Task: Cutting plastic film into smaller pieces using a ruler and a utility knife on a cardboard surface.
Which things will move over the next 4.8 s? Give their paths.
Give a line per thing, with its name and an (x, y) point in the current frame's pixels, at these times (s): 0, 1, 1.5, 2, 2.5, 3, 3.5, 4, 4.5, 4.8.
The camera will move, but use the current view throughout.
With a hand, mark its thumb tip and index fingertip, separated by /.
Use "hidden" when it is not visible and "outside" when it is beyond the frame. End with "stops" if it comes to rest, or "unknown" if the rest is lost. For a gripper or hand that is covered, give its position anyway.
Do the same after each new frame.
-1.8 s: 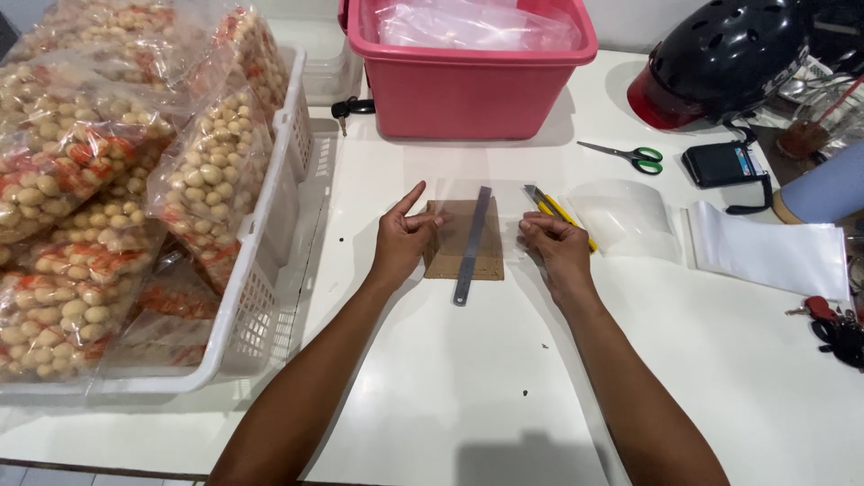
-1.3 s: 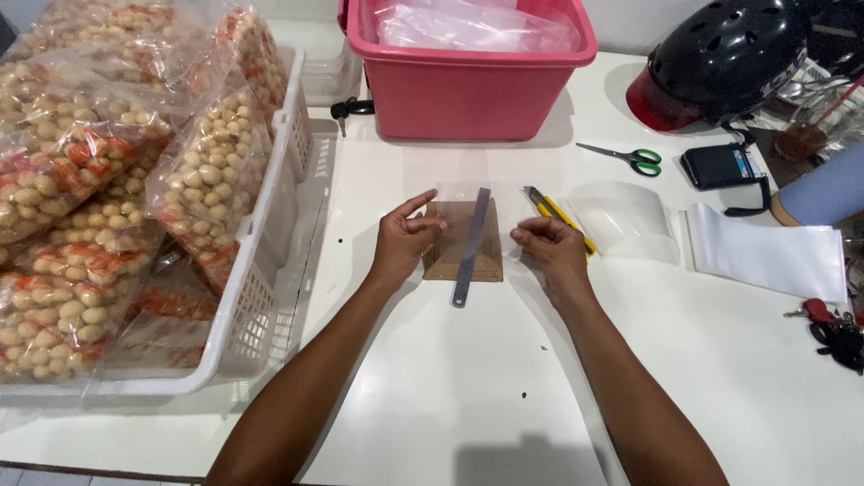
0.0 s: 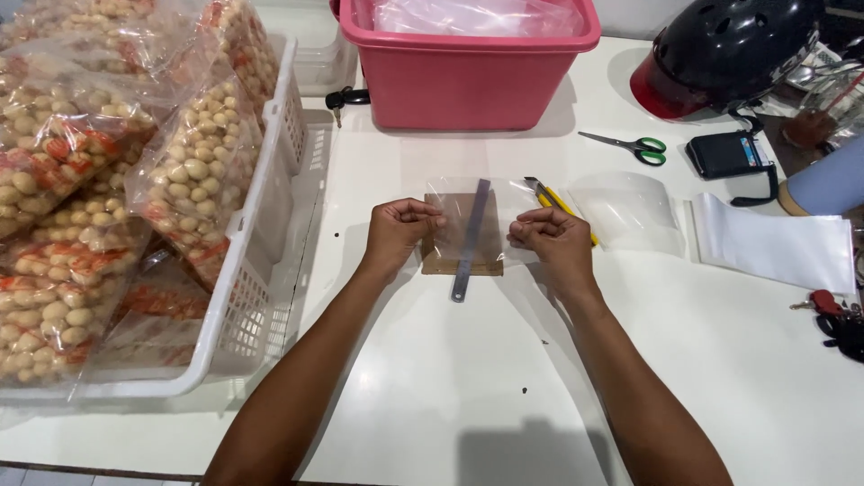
small clear plastic bag: (475, 220) (487, 227) (479, 222) (475, 231) (472, 223) (472, 228) (480, 229) (476, 231) (481, 235) (482, 239)
left hand: (450, 221)/(441, 211) (457, 231)/(459, 222) (454, 227)/(446, 221) (460, 232)/(451, 225) (437, 215)/(437, 206) (432, 206)/(438, 198) (434, 225)/(420, 212) (456, 234)/(459, 206) (466, 248)/(473, 226) (463, 266)/(463, 225)
right hand: (510, 225)/(519, 221) (503, 232)/(519, 214) (502, 232)/(503, 225) (503, 232)/(516, 232) (510, 232)/(517, 228) (509, 237)/(492, 238) (567, 205)/(499, 203) (509, 253)/(515, 209) (496, 253)/(497, 221) (498, 271)/(505, 213)

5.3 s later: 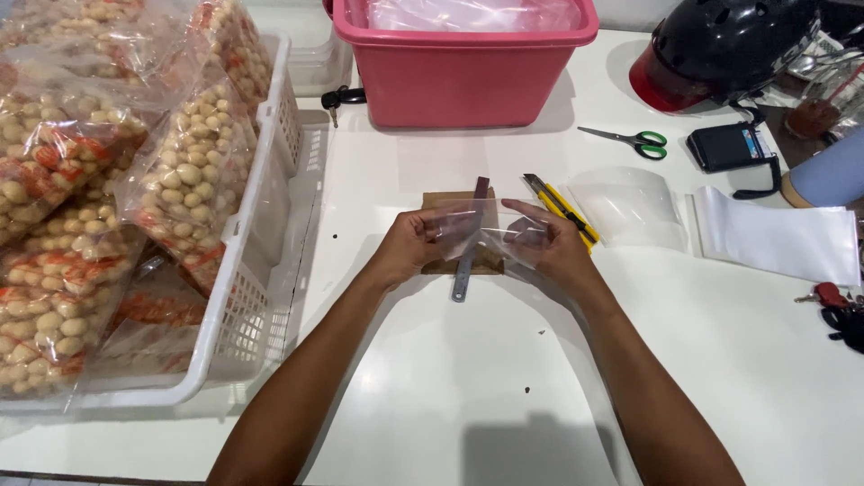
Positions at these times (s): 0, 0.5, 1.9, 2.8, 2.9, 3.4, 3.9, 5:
small clear plastic bag: (483, 232) (485, 234) (478, 242) (467, 239) (465, 250) (474, 251) (477, 240) (488, 213)
left hand: (467, 250)/(471, 207) (456, 267)/(466, 195) (465, 238)/(458, 217) (439, 211)/(444, 201) (458, 226)/(462, 215) (456, 220)/(460, 215) (458, 228)/(452, 197) (481, 238)/(480, 226)
right hand: (508, 255)/(507, 203) (510, 274)/(507, 200) (492, 245)/(517, 197) (496, 251)/(528, 186) (479, 257)/(516, 183) (513, 234)/(519, 231) (501, 239)/(510, 226) (482, 244)/(483, 238)

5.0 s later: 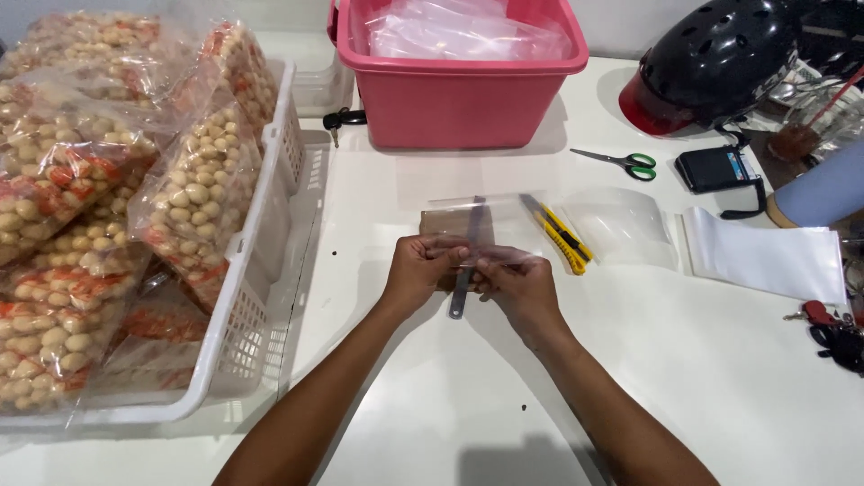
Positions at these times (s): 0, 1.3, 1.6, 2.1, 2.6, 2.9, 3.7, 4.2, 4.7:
small clear plastic bag: (483, 229) (478, 241) (475, 245) (521, 55) (487, 38) hidden hidden hidden hidden
yellow utility knife: (559, 234) (559, 234) (559, 234) (559, 234) (559, 234) (559, 234) (559, 234) (538, 245) (538, 249)
left hand: (477, 255)/(475, 242) (458, 243)/(460, 240) (454, 242)/(456, 240) (401, 213)/(408, 219) (399, 215)/(407, 223) (426, 247)/(435, 228) (431, 255)/(435, 242) (434, 253)/(437, 242) (459, 278)/(444, 236)
right hand: (478, 261)/(478, 254) (520, 238)/(517, 236) (506, 240)/(509, 238) (525, 22)/(527, 21) outside (474, 249)/(470, 218) (519, 269)/(517, 243) (518, 259)/(538, 217) (533, 257)/(543, 232)

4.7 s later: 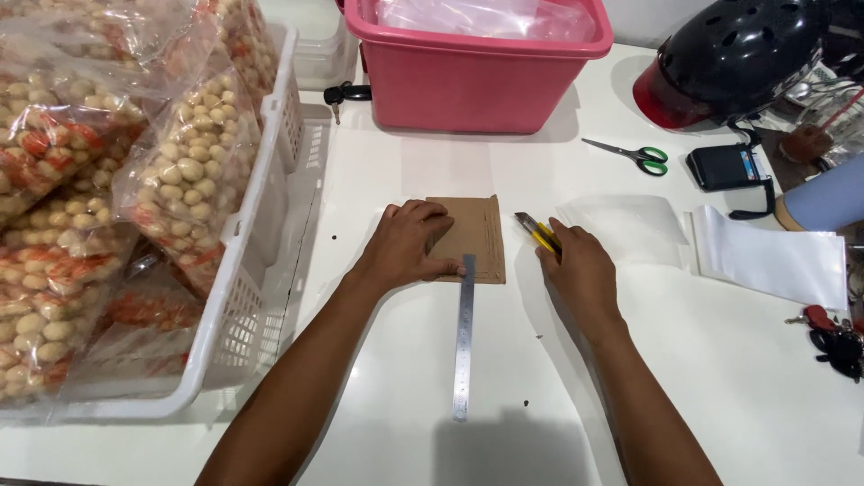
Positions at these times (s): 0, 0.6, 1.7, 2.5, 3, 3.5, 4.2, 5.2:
long clear plastic film strip: (625, 231) (591, 246) (546, 246) (527, 243) (523, 243) (517, 243) (509, 242) (507, 240)
folded stack of white plastic film: (771, 258) (771, 258) (734, 262) (722, 259) (720, 259) (709, 252) stops
steel ruler: (464, 336) (464, 336) (464, 336) (464, 336) (464, 336) (464, 336) (464, 336) (461, 360)
yellow utility knife: (548, 242) (528, 243) (482, 243) (577, 244) (574, 245) (565, 243) (602, 264) (602, 264)
left hand: (468, 269)/(452, 225) (461, 258)/(450, 219) (436, 223)/(447, 206) (428, 245)/(455, 241) (484, 274)/(489, 248) (470, 259)/(472, 248) (461, 258)/(462, 248) (448, 251)/(463, 247)
right hand: (543, 250)/(554, 224) (507, 226)/(519, 206) (463, 253)/(470, 220) (546, 249)/(568, 221) (544, 247)/(562, 219) (533, 242)/(557, 220) (518, 258)/(532, 224) (466, 407)/(446, 312)

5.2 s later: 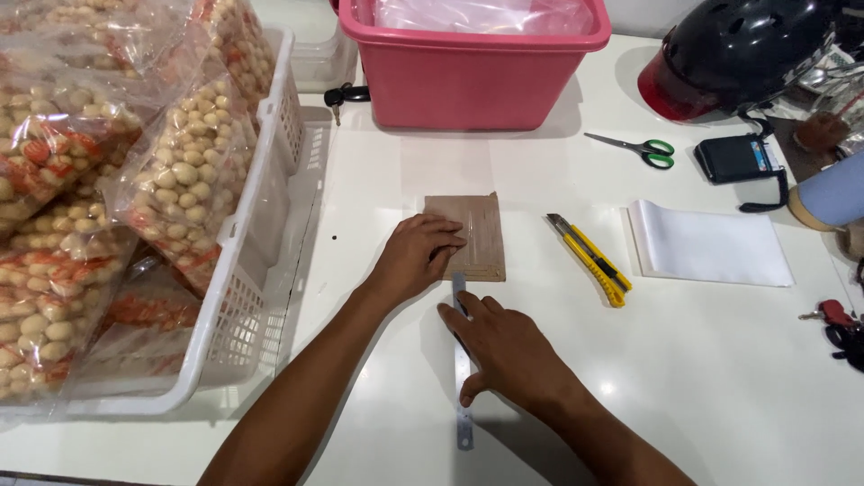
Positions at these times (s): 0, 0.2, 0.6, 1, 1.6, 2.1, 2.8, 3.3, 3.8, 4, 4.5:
long clear plastic film strip: (508, 238) (509, 238) (509, 238) (510, 240) (511, 240) (511, 237) (511, 238) (512, 240) (520, 227) (526, 227) (525, 220)
steel ruler: (462, 359) (465, 363) (466, 374) (465, 372) (460, 358) (470, 318) (503, 279) (496, 250) stops
left hand: (449, 250)/(464, 245) (449, 249)/(464, 245) (449, 249)/(464, 244) (447, 249)/(465, 246) (445, 247)/(465, 245) (443, 247)/(464, 244) (452, 250)/(466, 242) (463, 255)/(465, 245) (473, 246)/(471, 240) (488, 247)/(497, 225) (492, 254)/(495, 224)
right hand: (467, 406)/(446, 310) (470, 409)/(449, 307) (469, 421)/(443, 306) (455, 403)/(439, 295) (481, 382)/(435, 348) (482, 323)/(484, 311) (554, 290)/(545, 281) (490, 271)/(486, 249) (502, 278)/(486, 244) (495, 271)/(488, 244) (506, 254)/(505, 223)

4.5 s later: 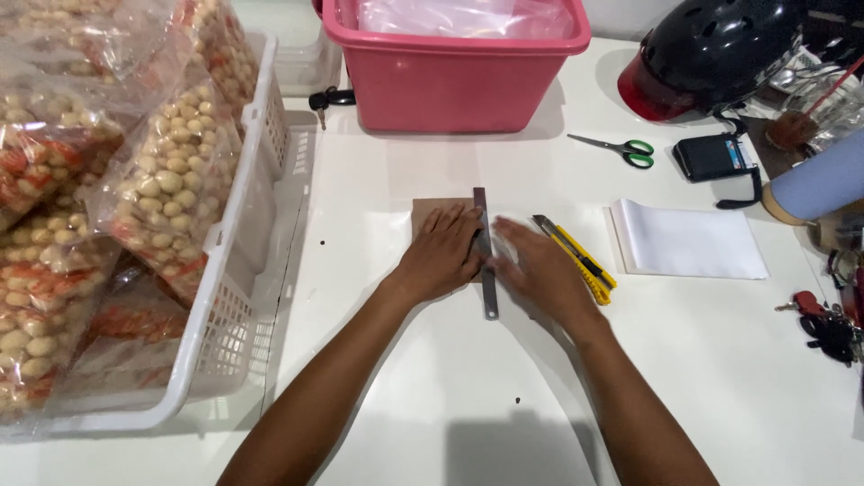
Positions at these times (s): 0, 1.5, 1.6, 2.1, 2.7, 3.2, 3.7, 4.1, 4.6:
long clear plastic film strip: (510, 220) (505, 237) (504, 238) (498, 241) (493, 243) (494, 244) (509, 241) (498, 246) (494, 244)
yellow utility knife: (578, 258) (536, 232) (528, 240) (509, 244) (508, 245) (506, 241) (521, 325) (513, 261) (499, 253)
left hand: (480, 254)/(481, 225) (488, 270)/(479, 225) (487, 270)/(480, 225) (484, 276)/(480, 225) stops
right hand: (493, 254)/(491, 224) (521, 223)/(538, 200) (513, 232)/(526, 205) (500, 240)/(504, 211) (503, 244)/(498, 215) (492, 238)/(493, 211) (518, 333)/(512, 290) (509, 264)/(511, 221) (492, 256)/(500, 221)

